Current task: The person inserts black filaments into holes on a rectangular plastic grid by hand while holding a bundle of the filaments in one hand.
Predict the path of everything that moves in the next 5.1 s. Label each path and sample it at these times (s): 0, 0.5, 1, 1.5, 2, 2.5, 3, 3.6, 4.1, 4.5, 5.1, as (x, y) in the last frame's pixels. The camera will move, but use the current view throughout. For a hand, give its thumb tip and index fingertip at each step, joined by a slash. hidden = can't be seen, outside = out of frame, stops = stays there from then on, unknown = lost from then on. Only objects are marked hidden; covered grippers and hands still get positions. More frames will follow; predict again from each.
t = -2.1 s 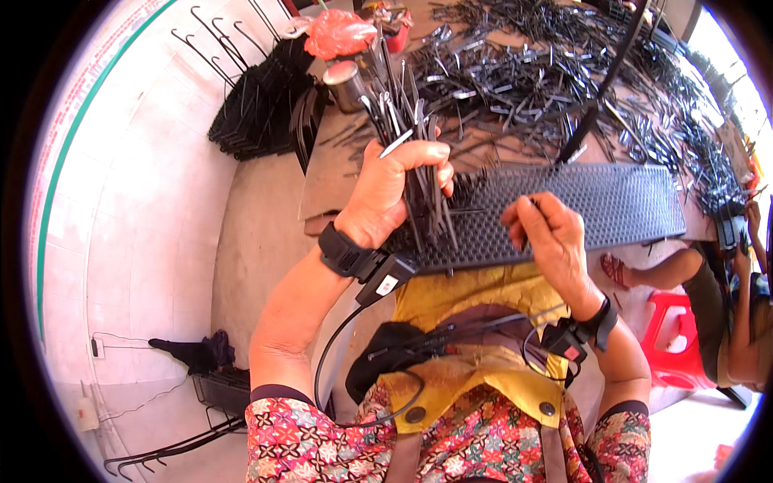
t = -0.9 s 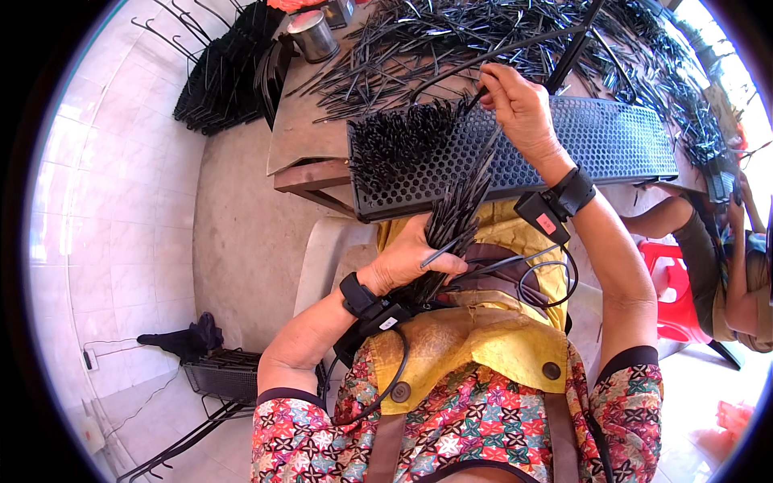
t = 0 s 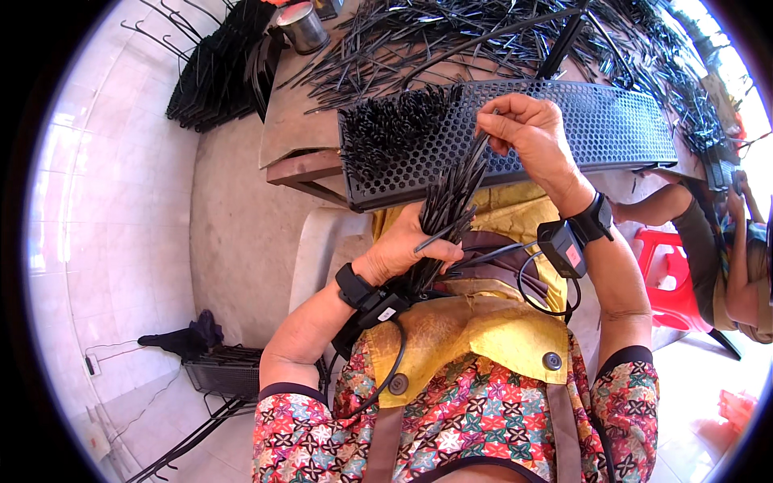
bundle of black filaments: (443, 220) (439, 215) (443, 221) (459, 217) (451, 233) (432, 207) (421, 204) (407, 192) (439, 161) (414, 156) (462, 215)
black filament: (477, 151) (501, 120) (510, 103) outside hidden hidden hidden hidden hidden hidden hidden
black filament: hidden hidden hidden hidden hidden hidden (511, 251) (467, 252) (475, 203) (499, 203) (498, 82)
left hand: (461, 253)/(471, 220) (454, 252)/(466, 219) (459, 255)/(466, 228) (468, 255)/(478, 224) (465, 263)/(472, 240) (448, 237)/(461, 202) (445, 223)/(453, 191) (434, 204)/(439, 171) (464, 148)/(465, 123) (440, 155)/(447, 127) (480, 246)/(490, 214)
right hand: (482, 114)/(480, 115) (538, 84)/(534, 88) (576, 76)/(571, 82) outside (506, 88)/(505, 78) (530, 218)/(525, 215) (545, 199)/(551, 184) (502, 262)/(502, 260) (487, 227)/(483, 202) (518, 228)/(510, 199) (508, 62)/(521, 46)

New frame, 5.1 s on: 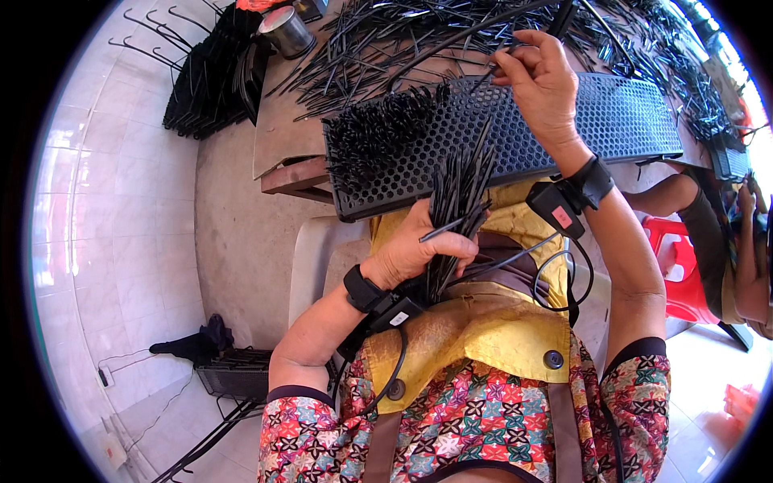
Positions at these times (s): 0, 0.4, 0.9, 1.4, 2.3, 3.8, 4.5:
black filament: (486, 77) (462, 84) (457, 94) hidden hidden hidden hidden
black filament: (482, 147) (488, 159) (477, 151) (485, 135) (522, 91) hidden hidden
black filament: hidden hidden hidden hidden hidden (477, 190) (475, 79)
left hand: (473, 252)/(484, 217) (479, 258)/(489, 220) (471, 254)/(485, 204) (469, 250)/(483, 201) (465, 249)/(477, 199) (474, 256)/(486, 212) (469, 248)/(480, 200)
right hand: (496, 55)/(509, 37) (469, 73)/(468, 50) (464, 79)/(463, 65) (503, 101)/(500, 96) (535, 92)/(535, 85) (485, 153)/(476, 152) (491, 56)/(492, 46)

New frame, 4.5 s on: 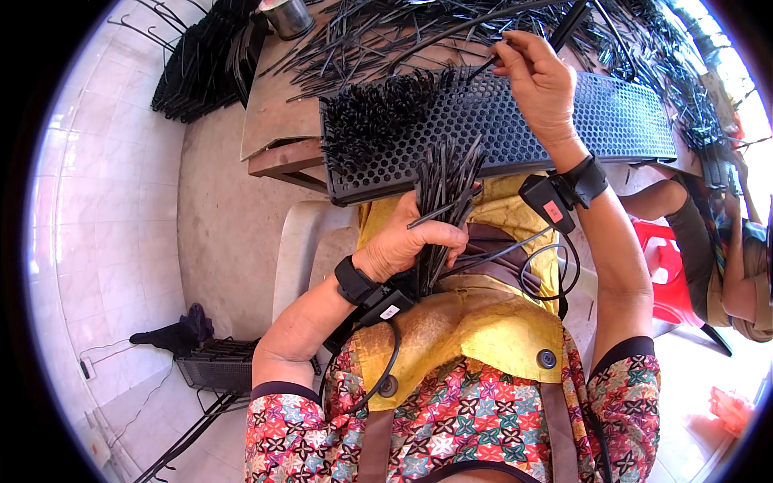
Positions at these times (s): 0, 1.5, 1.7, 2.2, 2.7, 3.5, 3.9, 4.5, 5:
black filament: hidden (493, 103) (498, 100) (502, 84) (470, 75) hidden hidden hidden hidden
black filament: hidden hidden (505, 117) (505, 117) (505, 117) (473, 123) (518, 80) (510, 63) (511, 64)
right hand: (499, 47)/(501, 38) (504, 82)/(527, 72) (519, 93)/(524, 82) (532, 64)/(534, 52) (476, 59)/(468, 46) (482, 130)/(481, 123) (521, 63)/(519, 39) (524, 53)/(530, 45) (519, 56)/(523, 42)

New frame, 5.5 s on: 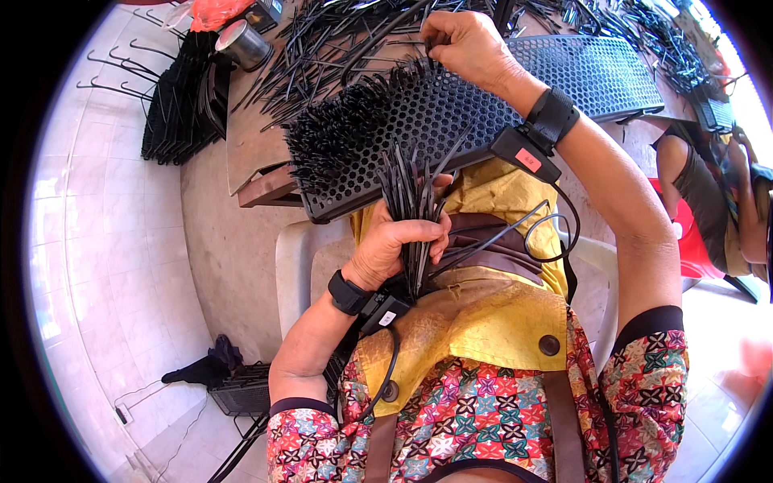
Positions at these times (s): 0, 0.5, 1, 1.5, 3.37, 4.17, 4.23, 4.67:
black filament: hidden hidden hidden hidden (447, 183) (464, 212) (474, 211) (434, 225)
left hand: (439, 229)/(447, 181) (440, 230)/(445, 181) (439, 231)/(444, 179) (453, 245)/(459, 186) (428, 236)/(430, 176) (429, 239)/(430, 182) (429, 238)/(430, 182) (429, 226)/(425, 181)
right hand: (438, 47)/(428, 39) (438, 48)/(429, 36) (435, 50)/(427, 33) (450, 126)/(466, 100) (472, 201)/(469, 192) (482, 201)/(484, 195) (490, 210)/(490, 202) (463, 263)/(444, 245)

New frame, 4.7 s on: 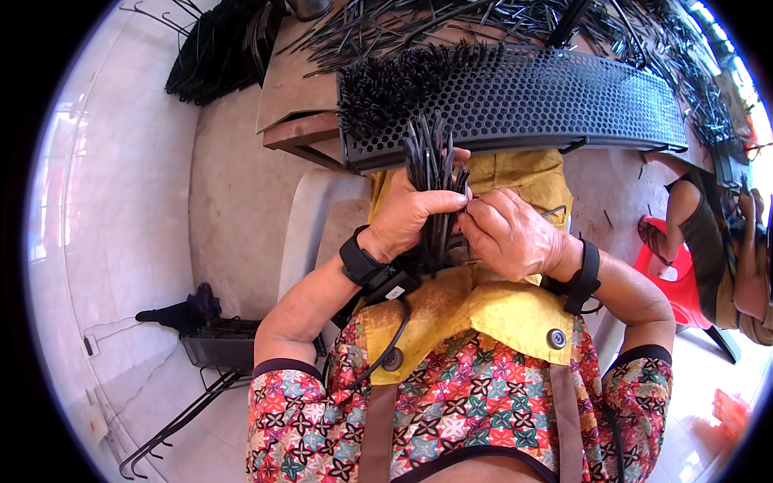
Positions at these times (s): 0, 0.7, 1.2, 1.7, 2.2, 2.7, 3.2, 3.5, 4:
bundle of black filaments: (435, 191) (440, 193) (435, 190) (438, 196) (438, 201) (443, 202) (450, 201) (446, 202) (443, 201)
black filament: (467, 199) (469, 213) (471, 197) (490, 49) (461, 52) hidden hidden hidden hidden
black filament: hidden hidden hidden hidden hidden hidden (465, 162) (479, 126) (517, 69)
left hand: (464, 199)/(466, 156) (470, 205)/(472, 159) (466, 201)/(470, 163) (463, 216)/(472, 191) (466, 222)/(471, 195) (468, 227)/(478, 201) (474, 226)/(488, 190) (471, 224)/(483, 188) (467, 222)/(479, 187)
right hand: (487, 244)/(474, 220) (489, 200)/(478, 182) (493, 218)/(491, 202) (491, 48)/(498, 34) (462, 45)/(462, 27) (464, 130)/(459, 118) (467, 134)/(466, 136) (490, 91)/(490, 100) (545, 42)/(542, 48)

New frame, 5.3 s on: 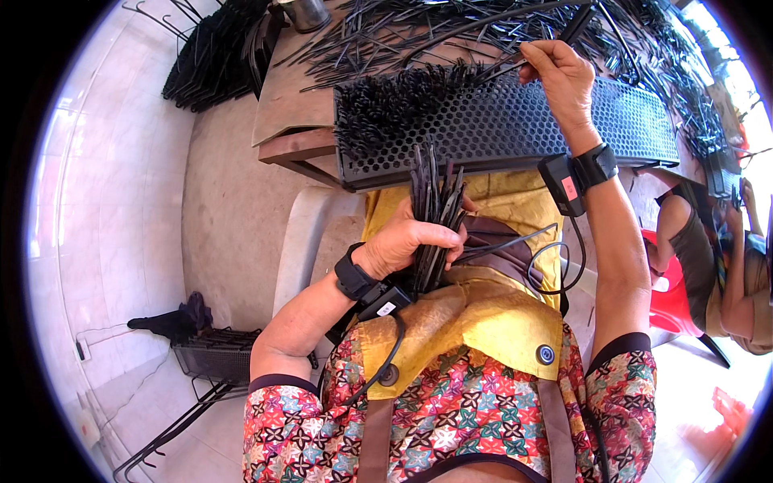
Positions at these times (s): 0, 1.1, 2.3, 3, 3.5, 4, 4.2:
black filament: (502, 71) (477, 76) hidden hidden hidden hidden hidden
black filament: hidden hidden (498, 95) (458, 77) hidden hidden hidden
right hand: (524, 47)/(522, 48) (476, 85)/(479, 77) (521, 72)/(526, 65) (469, 83)/(472, 76) (458, 157)/(454, 151) (464, 148)/(464, 138) (463, 156)/(468, 141)

